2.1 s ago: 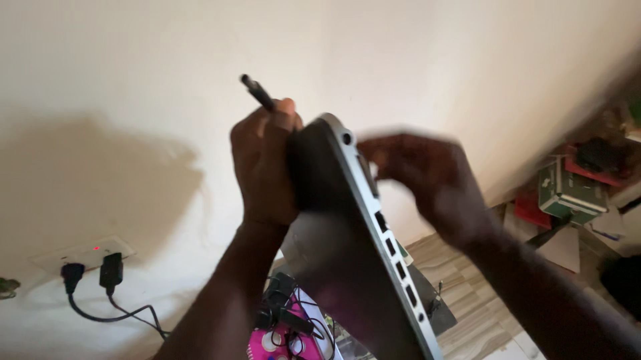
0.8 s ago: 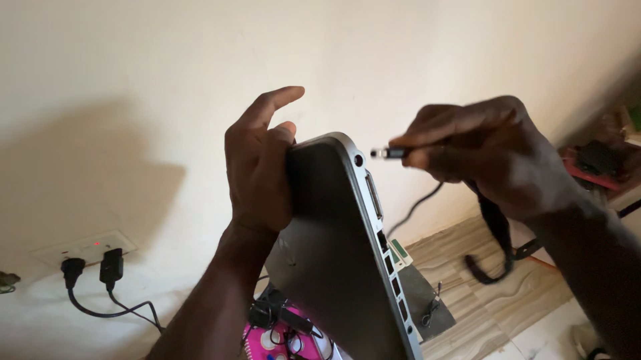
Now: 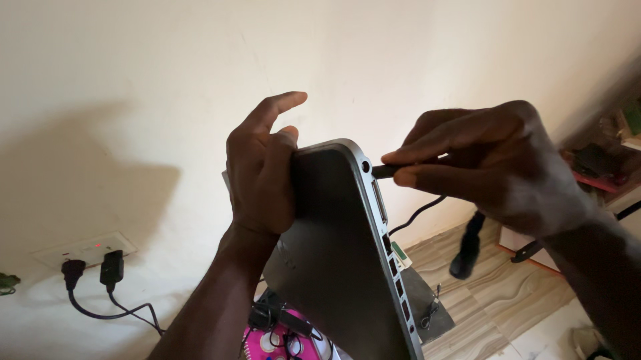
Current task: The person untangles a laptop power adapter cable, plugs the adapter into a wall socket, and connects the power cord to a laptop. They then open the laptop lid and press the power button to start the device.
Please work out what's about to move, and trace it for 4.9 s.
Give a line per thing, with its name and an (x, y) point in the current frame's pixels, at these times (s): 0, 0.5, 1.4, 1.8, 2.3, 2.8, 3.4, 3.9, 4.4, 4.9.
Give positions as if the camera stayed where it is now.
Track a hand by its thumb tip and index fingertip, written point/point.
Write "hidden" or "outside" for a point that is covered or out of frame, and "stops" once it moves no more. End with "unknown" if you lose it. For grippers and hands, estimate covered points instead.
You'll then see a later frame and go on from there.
silver laptop with black lid: (339, 260) (329, 261) (322, 257) (319, 250) (324, 232) (336, 237) (334, 256) (339, 309) (363, 323) (355, 324)
black power cord with barrel plug: (388, 171) (388, 149) (386, 162) (446, 114) (440, 309) (471, 313) (454, 313) (442, 326) (435, 288) (395, 292)
left hand: (291, 133)/(307, 100) (284, 136)/(299, 107) (283, 143)/(292, 117) (284, 137)/(291, 115) (307, 116)/(306, 107) (263, 148)/(246, 147) (244, 255)/(257, 259) (283, 314)/(287, 319) (312, 340)/(316, 345) (316, 335)/(320, 337)
right hand: (407, 181)/(394, 166) (415, 157)/(402, 145) (409, 172)/(398, 156) (410, 142)/(392, 143) (361, 243)/(353, 229) (406, 213)/(391, 220) (405, 237)/(393, 246) (406, 296)/(412, 302) (418, 292)/(422, 296) (384, 306)/(384, 303)

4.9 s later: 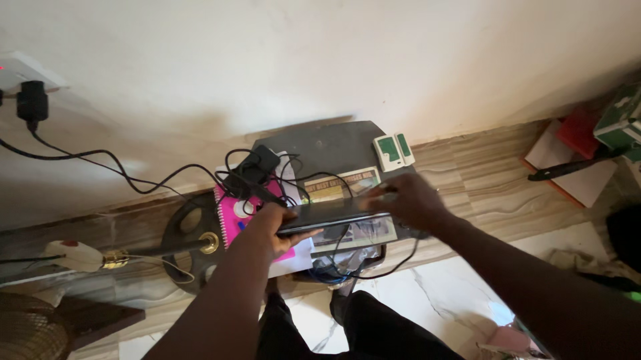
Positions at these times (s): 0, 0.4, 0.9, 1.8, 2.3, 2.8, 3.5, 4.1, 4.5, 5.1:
silver laptop with black lid: (335, 213) (325, 213) (323, 216) (318, 214) (317, 213) (328, 223) (342, 211) (335, 155) (326, 146) (310, 133)
black power cord with barrel plug: (389, 193) (370, 203) (360, 217) (356, 210) (355, 209) (355, 202) (361, 170) (408, 69) (421, 24) outside
left hand: (293, 213)/(299, 216) (292, 211)/(297, 216) (300, 232)/(296, 220) (299, 234)/(297, 219) (298, 223)/(294, 217) (304, 245)/(301, 238) (297, 247)/(303, 243) (268, 240)/(274, 205) (237, 245)/(248, 203) (209, 239)/(234, 196)
right hand: (371, 204)/(373, 201) (352, 217)/(352, 209) (346, 235)/(357, 226) (342, 219)/(346, 214) (350, 212)/(343, 209) (352, 206)/(347, 202) (367, 173)/(357, 170) (398, 68)/(397, 74) (406, 21)/(404, 35) outside

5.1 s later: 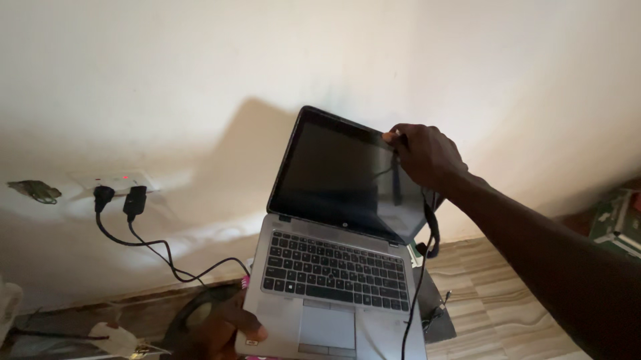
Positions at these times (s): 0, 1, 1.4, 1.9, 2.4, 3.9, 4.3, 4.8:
silver laptop with black lid: (340, 236) (336, 219) (327, 220) (320, 212) (311, 207) (274, 205) stops
black power cord with barrel plug: (402, 139) (423, 218) (418, 212) (421, 206) (420, 203) (400, 165) (399, 160) (405, 148)
left hand: (254, 324)/(271, 287) (256, 343)/(272, 297) (246, 303)/(256, 286) (203, 229)/(241, 227) (190, 210)/(227, 206) (185, 233)/(219, 240) (183, 232)/(215, 234) (187, 232)/(221, 237)
right hand: (395, 136)/(391, 143) (434, 189)/(410, 206) (425, 171)/(409, 187) (430, 151)/(413, 172) (422, 141)/(411, 167) (414, 168)/(407, 165) (412, 158)/(404, 154) (421, 152)/(411, 142)

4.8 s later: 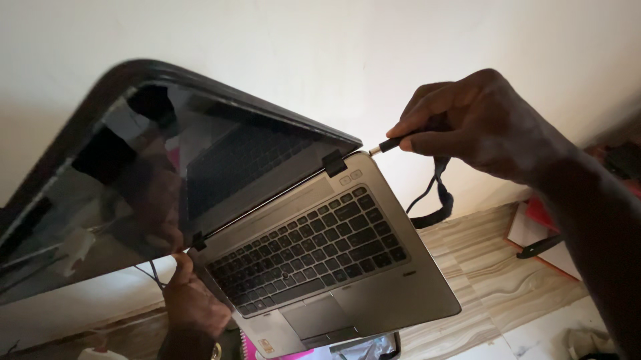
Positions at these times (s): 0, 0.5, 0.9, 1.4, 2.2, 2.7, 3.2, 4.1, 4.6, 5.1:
silver laptop with black lid: (265, 210) (255, 206) (255, 209) (240, 214) (238, 219) (239, 218) (239, 214) (248, 218) stops
black power cord with barrel plug: (390, 145) (387, 151) (370, 136) (379, 140) (354, 137) (355, 140) (358, 142) (365, 144) (366, 143) (372, 146)
left hand: (180, 253)/(216, 253) (179, 255)/(198, 270) (179, 258)/(207, 264) (173, 255)/(213, 244) (181, 260)/(221, 250) (179, 251)/(220, 237) (180, 248)/(216, 231) (182, 248)/(217, 232) stops
right hand: (406, 147)/(394, 139) (400, 153)/(386, 140) (386, 142)/(370, 133) (400, 149)/(382, 145) (366, 142)/(365, 144) (366, 144)/(372, 145) (374, 149)/(367, 140) (375, 149)/(404, 151) (374, 147)/(373, 144) (370, 151)/(365, 146)

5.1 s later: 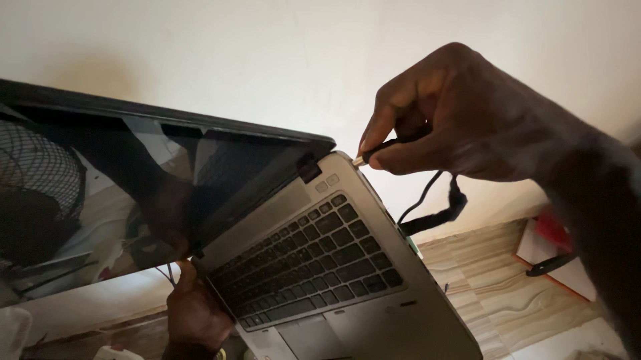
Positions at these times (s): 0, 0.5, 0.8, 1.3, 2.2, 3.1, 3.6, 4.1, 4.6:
silver laptop with black lid: (252, 222) (251, 221) (249, 220) (251, 218) (253, 215) (253, 208) (256, 201) (261, 202) (307, 211)
black power cord with barrel plug: (371, 155) (363, 151) (358, 153) (359, 154) (358, 159) (364, 150) (371, 144) (371, 121) (426, 178)
left hand: (181, 256)/(222, 242) (181, 260)/(219, 244) (180, 259)/(222, 245) (178, 257)/(216, 241) (182, 258)/(224, 244) (194, 262)/(217, 247) (183, 251)/(224, 241) (180, 254)/(222, 241) (198, 229)/(232, 224)
right hand: (368, 161)/(364, 155) (372, 158)/(363, 149) (367, 160)/(354, 149) (365, 161)/(359, 145) (359, 167)/(357, 155) (363, 153)/(361, 148) (371, 147)/(368, 140) (436, 167)/(406, 198) (413, 167)/(376, 201)

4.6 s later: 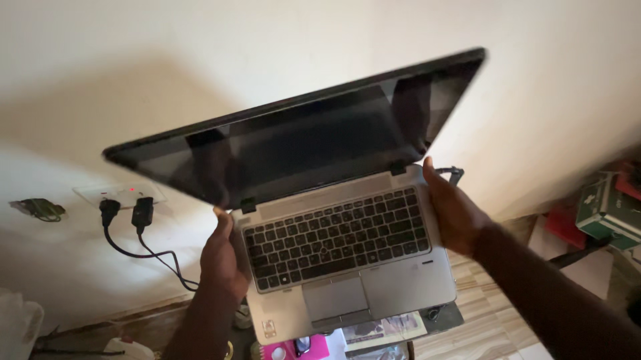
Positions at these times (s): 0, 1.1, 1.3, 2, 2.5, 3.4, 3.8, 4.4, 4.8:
silver laptop with black lid: (325, 198) (356, 198) (354, 197) (362, 194) (364, 185) (363, 189) stops
black power cord with barrel plug: (444, 171) (468, 201) (468, 204) (471, 205) (466, 200) (463, 207) stops
left hand: (219, 210)/(251, 208) (112, 264)/(132, 262) (88, 247)/(112, 240) (82, 226)/(127, 209) (82, 214)/(135, 206) (87, 231)/(138, 222) (87, 227)/(138, 221) stops
right hand: (431, 159)/(392, 192) (455, 186)/(414, 199) (454, 190)/(413, 202) (460, 189)/(419, 200) (455, 184)/(423, 199) (449, 191)/(419, 213) (452, 193)/(423, 205) (450, 193)/(422, 207) (454, 192)/(421, 210)

